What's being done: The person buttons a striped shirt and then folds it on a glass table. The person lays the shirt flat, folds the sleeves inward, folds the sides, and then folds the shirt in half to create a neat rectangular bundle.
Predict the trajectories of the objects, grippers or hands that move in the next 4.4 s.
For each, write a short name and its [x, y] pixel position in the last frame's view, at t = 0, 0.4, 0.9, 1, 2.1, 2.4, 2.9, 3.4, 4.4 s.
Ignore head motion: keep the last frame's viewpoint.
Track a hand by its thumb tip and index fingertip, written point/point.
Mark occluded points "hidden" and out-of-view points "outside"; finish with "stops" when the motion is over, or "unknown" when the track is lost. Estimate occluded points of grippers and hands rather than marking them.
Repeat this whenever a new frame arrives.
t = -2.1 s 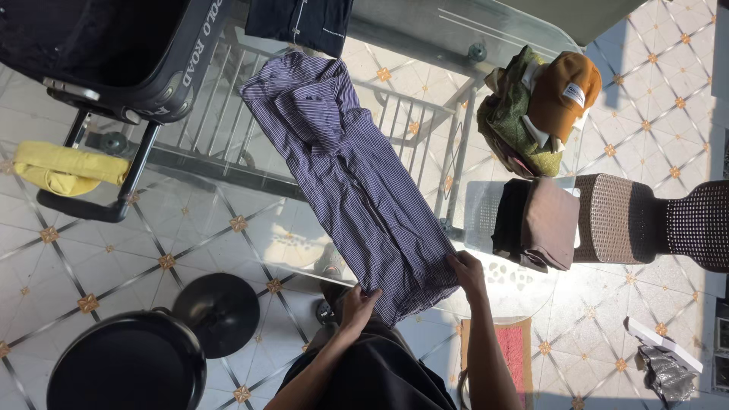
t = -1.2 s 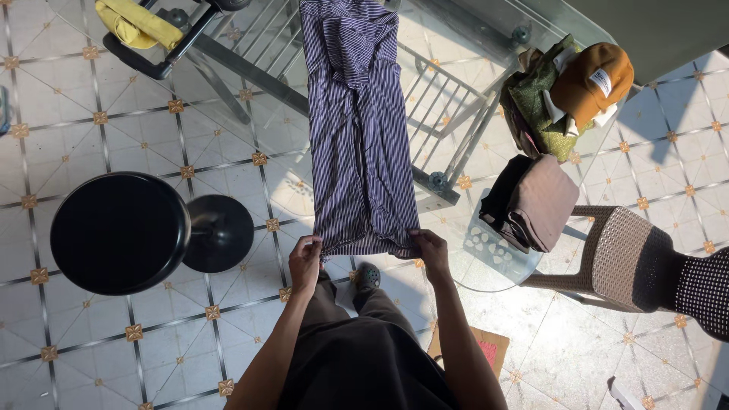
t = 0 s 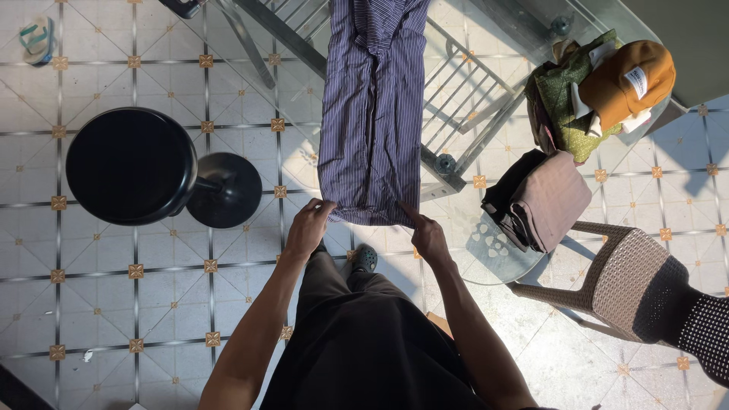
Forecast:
purple striped shirt: [372, 102] [372, 102] [371, 66] [371, 58] [374, 56] [375, 64] [374, 66] [375, 61] [374, 57]
left hand: [325, 213]/[331, 203] [330, 219]/[342, 202] [337, 145]/[318, 163] [336, 125]/[320, 143] [329, 122]/[330, 125] [331, 120]/[323, 123] [328, 121]/[322, 129] [329, 112]/[322, 113] [326, 128]/[322, 138]
right hand: [421, 222]/[402, 202] [408, 220]/[407, 210] [408, 155]/[406, 164] [413, 137]/[408, 144] [413, 120]/[412, 128] [410, 126]/[416, 130] [406, 126]/[412, 129] [416, 122]/[418, 130] [417, 132]/[415, 139]

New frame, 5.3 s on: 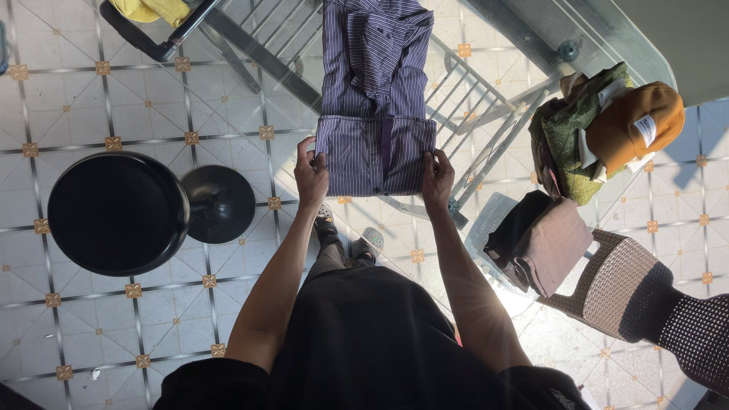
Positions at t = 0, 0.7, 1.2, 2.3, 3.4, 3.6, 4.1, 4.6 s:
purple striped shirt: [376, 100] [375, 105] [375, 108] [385, 143] [375, 93] [374, 108] [372, 117] [379, 113]
left hand: [322, 156]/[313, 141] [324, 183]/[318, 186] [350, 218]/[343, 179] [327, 145]/[321, 143] [355, 67]/[350, 43] [377, 106]/[378, 79] [351, 117]/[341, 89] [355, 107]/[348, 106]
right hand: [429, 154]/[424, 157] [419, 174]/[418, 181] [387, 209]/[407, 168] [444, 145]/[438, 156] [413, 77]/[426, 58] [390, 98]/[397, 77] [413, 115]/[424, 95] [371, 96]/[402, 85]

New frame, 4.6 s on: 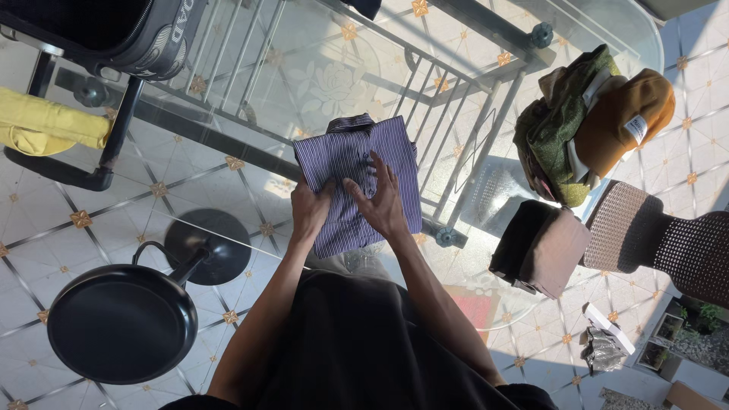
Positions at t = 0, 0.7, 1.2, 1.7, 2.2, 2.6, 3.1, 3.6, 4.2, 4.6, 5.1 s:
purple striped shirt: [358, 186] [421, 213] [400, 188] [407, 189] [403, 187] [400, 187] [401, 184] [406, 179] [409, 175] stops
left hand: [330, 182]/[322, 178] [334, 208]/[329, 190] [343, 179]/[341, 184] [353, 164]/[362, 161] [374, 173]/[371, 164] [351, 155]/[344, 160] [372, 176]/[375, 179] [374, 152]/[367, 147] [366, 151]/[361, 142] [390, 116]/[388, 106] [383, 109]/[378, 108]
right hand: [346, 183]/[375, 152] [467, 194]/[458, 180] [463, 181]/[464, 172] [403, 172]/[387, 140] [401, 165]/[394, 146] [386, 169]/[387, 142] [395, 154]/[399, 141] [395, 138]/[398, 124] [408, 109]/[422, 89] [445, 175]/[464, 173] [465, 170]/[469, 170]

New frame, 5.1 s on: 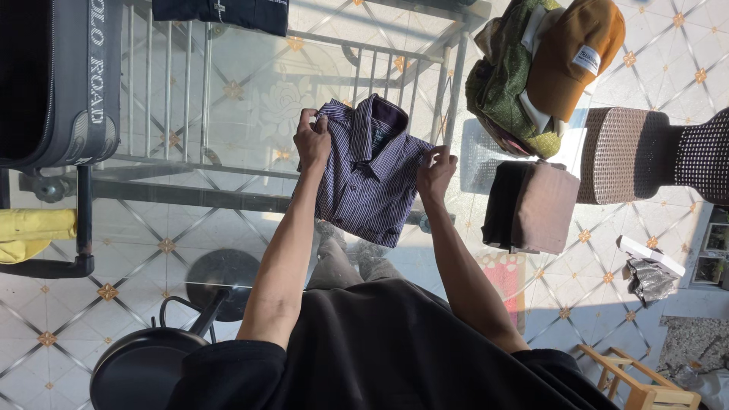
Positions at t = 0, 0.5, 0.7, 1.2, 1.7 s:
left hand: [324, 118]/[319, 119] [331, 122]/[318, 129] [323, 138]/[320, 126] [328, 146]/[319, 153] [322, 155]/[302, 155]
right hand: [427, 152]/[431, 150] [408, 171]/[422, 179] [423, 165]/[424, 173] [438, 160]/[439, 165] [434, 162]/[443, 166]

